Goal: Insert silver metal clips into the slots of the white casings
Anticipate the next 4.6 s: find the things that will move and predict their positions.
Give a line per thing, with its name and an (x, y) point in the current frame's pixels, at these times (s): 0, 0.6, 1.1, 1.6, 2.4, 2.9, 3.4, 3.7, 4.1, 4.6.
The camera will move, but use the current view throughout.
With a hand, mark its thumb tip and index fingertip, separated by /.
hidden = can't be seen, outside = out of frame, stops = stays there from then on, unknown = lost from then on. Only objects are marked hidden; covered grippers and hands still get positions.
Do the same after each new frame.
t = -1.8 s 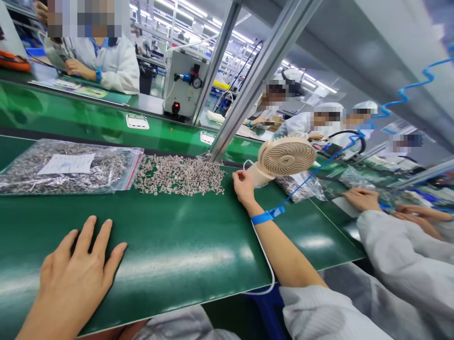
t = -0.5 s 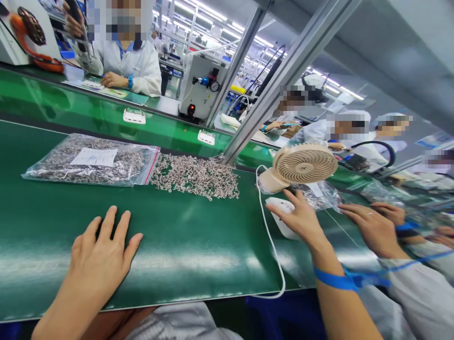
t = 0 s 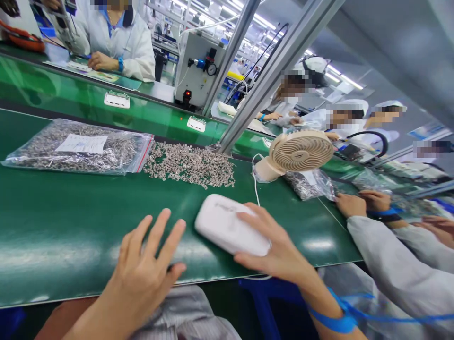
white plastic casing: (231, 227) (175, 234) (178, 223) (177, 224) (177, 222) (175, 221) (175, 220) (174, 221) (54, 210) (30, 201)
small silver metal clip: hidden hidden (236, 167) (193, 212) (194, 211) (192, 211) (194, 211) hidden hidden hidden
left hand: (176, 255)/(179, 224) (177, 283)/(181, 248) (199, 262)/(200, 238) (205, 247)/(195, 231) (207, 248)/(198, 223) (207, 249)/(199, 222) (206, 249)/(197, 224) (206, 250)/(198, 226) (163, 221)/(152, 197) (171, 229)/(166, 210)
right hand: (242, 253)/(241, 215) (236, 167)/(236, 166) (238, 167)/(238, 167) (199, 208)/(196, 216) (204, 215)/(192, 214) (203, 221)/(192, 214) (200, 212)/(196, 210) (197, 210)/(192, 204) (195, 206)/(194, 208) (207, 189)/(206, 190)

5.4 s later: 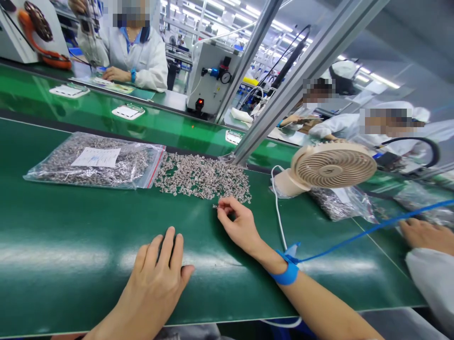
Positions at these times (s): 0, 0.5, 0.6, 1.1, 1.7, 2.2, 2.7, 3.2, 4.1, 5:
tangled silver metal clips: (215, 206) (206, 226) (204, 230) (191, 257) (201, 252) (204, 256) (204, 255) (206, 253) (210, 260) (209, 258)
left hand: (184, 260)/(182, 236) (183, 266)/(189, 251) (176, 266)/(186, 254) (178, 263)/(183, 259) (196, 257)/(201, 264) (198, 257)/(207, 260) (197, 256)/(204, 264) (200, 256)/(207, 260) (206, 270)/(214, 269) (207, 265)/(212, 268)
right hand: (219, 207)/(216, 209) (201, 261)/(185, 264) (199, 260)/(187, 264) (195, 256)/(198, 264) (209, 255)/(206, 252) (208, 252)/(206, 251) (209, 255)/(208, 253) (209, 252)/(211, 251) (211, 253)/(214, 252) (211, 254)/(216, 256)

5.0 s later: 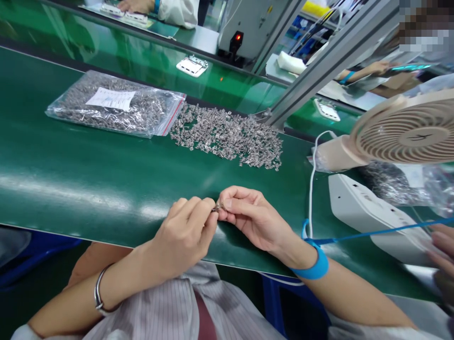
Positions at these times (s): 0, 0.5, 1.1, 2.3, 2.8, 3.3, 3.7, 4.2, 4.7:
white plastic casing: (360, 206) (360, 206) (360, 206) (360, 206) (373, 202) (351, 201) (293, 192) (189, 220) (192, 220)
tangled silver metal clips: (218, 208) (217, 211) (217, 185) hidden hidden hidden hidden hidden hidden
small silver metal clip: hidden hidden hidden hidden hidden hidden hidden (241, 225) (223, 210)
left hand: (214, 214)/(220, 217) (210, 209)/(217, 215) (209, 193)/(213, 193) (220, 210)/(226, 197) (209, 222)/(216, 207) (204, 231)/(210, 221) (207, 232)/(211, 203) (239, 275)/(226, 232) (222, 257)/(225, 228)
right hand: (221, 203)/(226, 207) (221, 205)/(224, 206) (251, 225)/(247, 224) (224, 186)/(214, 184) (337, 177)/(327, 172) (337, 188)/(325, 187) (295, 212)/(276, 209) (249, 231)/(248, 237) (231, 211)/(223, 215)

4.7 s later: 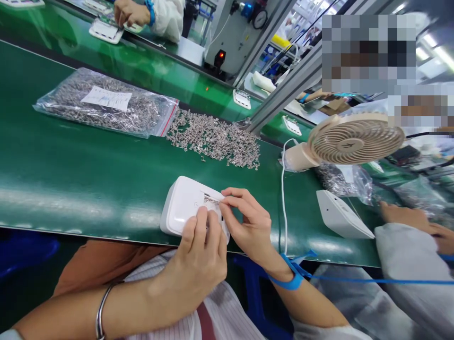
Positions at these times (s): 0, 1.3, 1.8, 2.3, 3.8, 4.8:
white plastic casing: (195, 210) (196, 207) (139, 184) (86, 167) hidden hidden
white plastic casing: (343, 216) (343, 216) (335, 210) hidden (187, 186) (177, 198)
left hand: (218, 243)/(221, 218) (221, 238)/(222, 214) (172, 210)/(177, 184) (181, 216)/(184, 190) (204, 224)/(207, 200) (215, 230)/(207, 206)
right hand: (226, 203)/(219, 206) (228, 213)/(217, 207) (308, 202)/(335, 209) unknown

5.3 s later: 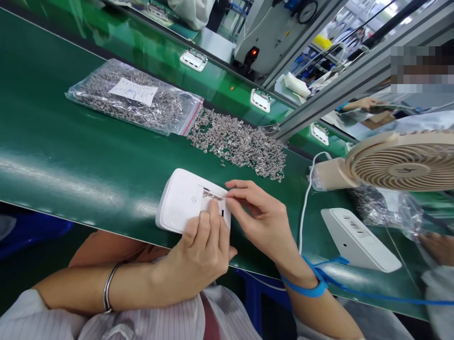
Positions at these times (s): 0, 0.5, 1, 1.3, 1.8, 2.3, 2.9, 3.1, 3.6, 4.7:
white plastic casing: (193, 205) (191, 201) (192, 200) (90, 147) (63, 120) hidden hidden hidden hidden hidden
white plastic casing: (359, 240) (359, 240) (359, 240) (360, 232) (354, 235) (341, 227) (166, 201) (169, 203) (182, 194) (189, 194)
small silver metal clip: hidden hidden hidden hidden hidden hidden (224, 163) (217, 157) (220, 178) (214, 187)
left hand: (232, 242)/(222, 210) (231, 242)/(222, 210) (225, 237)/(219, 212) (154, 176)/(144, 139) (166, 184)/(171, 147) (190, 214)/(211, 187) (211, 237)/(190, 234) (199, 245)/(197, 223) (215, 223)/(200, 190) (223, 225)/(210, 190)
right hand: (228, 199)/(222, 201) (228, 213)/(216, 204) (230, 194)/(232, 185) (323, 204)/(371, 199) (338, 239)/(370, 237) (326, 248)/(370, 234) (232, 168)/(221, 166) (225, 161)/(213, 162) (226, 179)/(222, 185) (224, 191)/(214, 192)

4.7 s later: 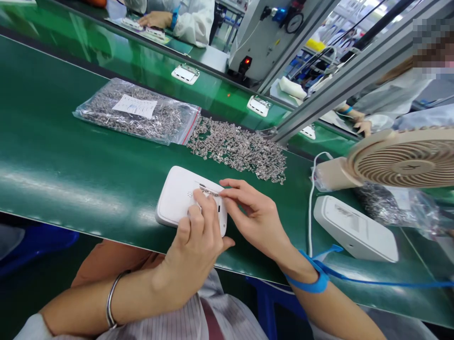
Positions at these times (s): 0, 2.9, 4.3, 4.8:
white plastic casing: (192, 201) hidden (205, 210) (206, 210)
right hand: (225, 197)/(215, 198) (287, 174)/(285, 169) (243, 204)/(238, 207) (240, 204)/(231, 209)

